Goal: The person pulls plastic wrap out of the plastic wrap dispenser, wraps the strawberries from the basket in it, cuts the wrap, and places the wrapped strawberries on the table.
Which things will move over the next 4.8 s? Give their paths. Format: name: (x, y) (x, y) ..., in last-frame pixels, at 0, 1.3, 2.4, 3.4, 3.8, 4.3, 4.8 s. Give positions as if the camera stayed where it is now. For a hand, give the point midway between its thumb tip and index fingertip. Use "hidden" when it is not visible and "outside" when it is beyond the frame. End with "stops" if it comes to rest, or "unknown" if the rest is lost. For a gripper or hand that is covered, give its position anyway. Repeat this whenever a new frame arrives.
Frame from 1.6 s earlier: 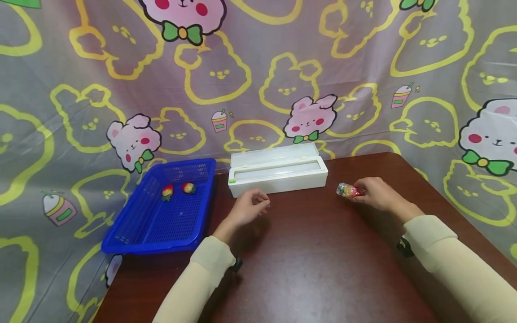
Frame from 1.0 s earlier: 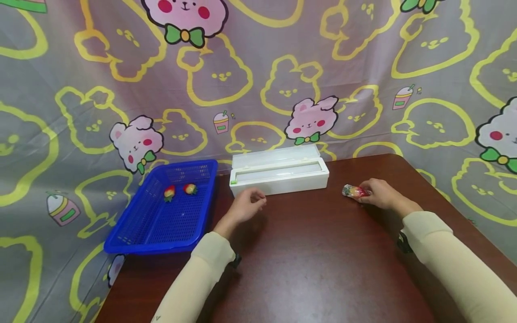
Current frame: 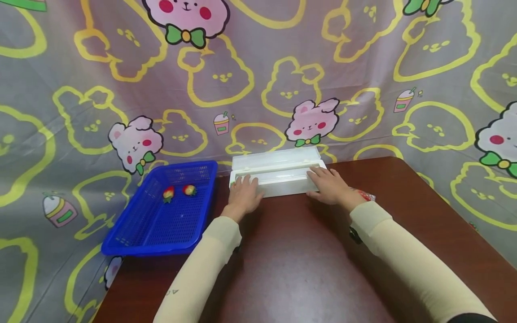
left hand: (259, 186) (316, 183) (257, 182) (248, 173) (245, 174) (243, 175) (238, 174)
right hand: (308, 182) (337, 167) (303, 176) (310, 168) (313, 167) (318, 167) (322, 166)

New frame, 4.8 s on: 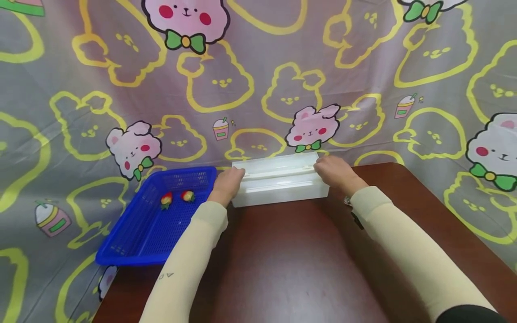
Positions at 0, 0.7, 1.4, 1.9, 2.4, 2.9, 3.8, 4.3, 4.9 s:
clear plastic wrap sheet: (279, 179) (279, 176) (279, 185) (281, 200) (284, 217) (287, 233) stops
left hand: (238, 179) (229, 183) (219, 195) (221, 218) (232, 245) (245, 278) (244, 286) (241, 289) (264, 246)
right hand: (323, 172) (329, 170) (350, 188) (351, 210) (360, 244) (346, 266) (344, 279) (349, 283) (316, 235)

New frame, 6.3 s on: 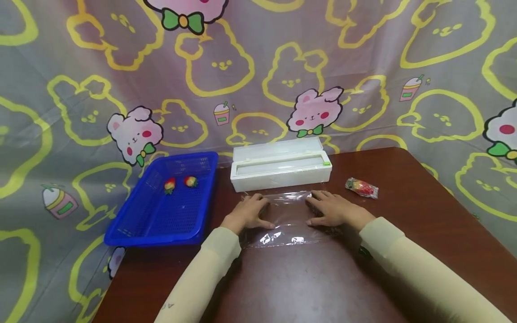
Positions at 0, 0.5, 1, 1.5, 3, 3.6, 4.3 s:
left hand: (272, 213) (274, 213) (273, 213) (274, 213) (218, 164) (192, 182) (184, 199)

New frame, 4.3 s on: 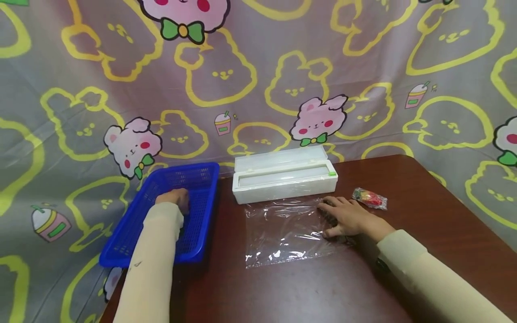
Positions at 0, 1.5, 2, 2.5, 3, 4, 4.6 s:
red and yellow strawberry: hidden (288, 212) (293, 217) (293, 218) (294, 223) stops
left hand: (184, 212) (290, 216) (293, 221) (293, 222) (294, 226) (262, 260) (274, 250)
right hand: (320, 220) (295, 217) (299, 223) (298, 225) (301, 229) (342, 245) (340, 234)

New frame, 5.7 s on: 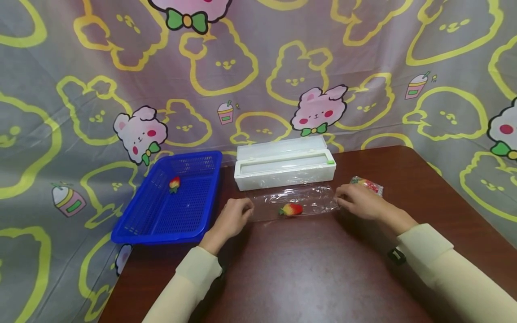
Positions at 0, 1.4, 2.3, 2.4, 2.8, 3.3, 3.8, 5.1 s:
left hand: (253, 210) (252, 210) (246, 216) (245, 217) (246, 210) (284, 202) (274, 207) (255, 221)
right hand: (335, 202) (331, 199) (332, 202) (332, 201) (333, 195) (306, 199) (313, 201) (327, 211)

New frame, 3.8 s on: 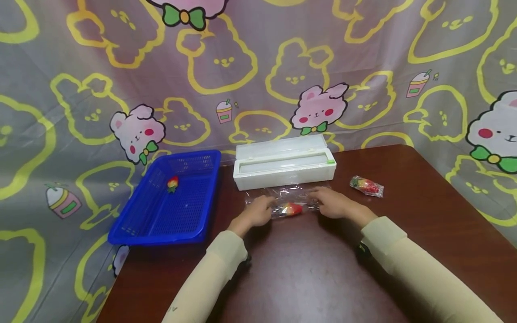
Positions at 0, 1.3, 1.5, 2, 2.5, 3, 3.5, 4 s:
red and yellow strawberry: (291, 209) (291, 209) (292, 210) (292, 209) (292, 209) (292, 206) (292, 200) (291, 197)
left hand: (274, 207) (255, 222) (251, 219) (250, 215) (250, 214) (249, 209) (249, 201) (248, 200)
right hand: (313, 201) (327, 211) (329, 210) (333, 210) (332, 206) (332, 204) (330, 197) (325, 190)

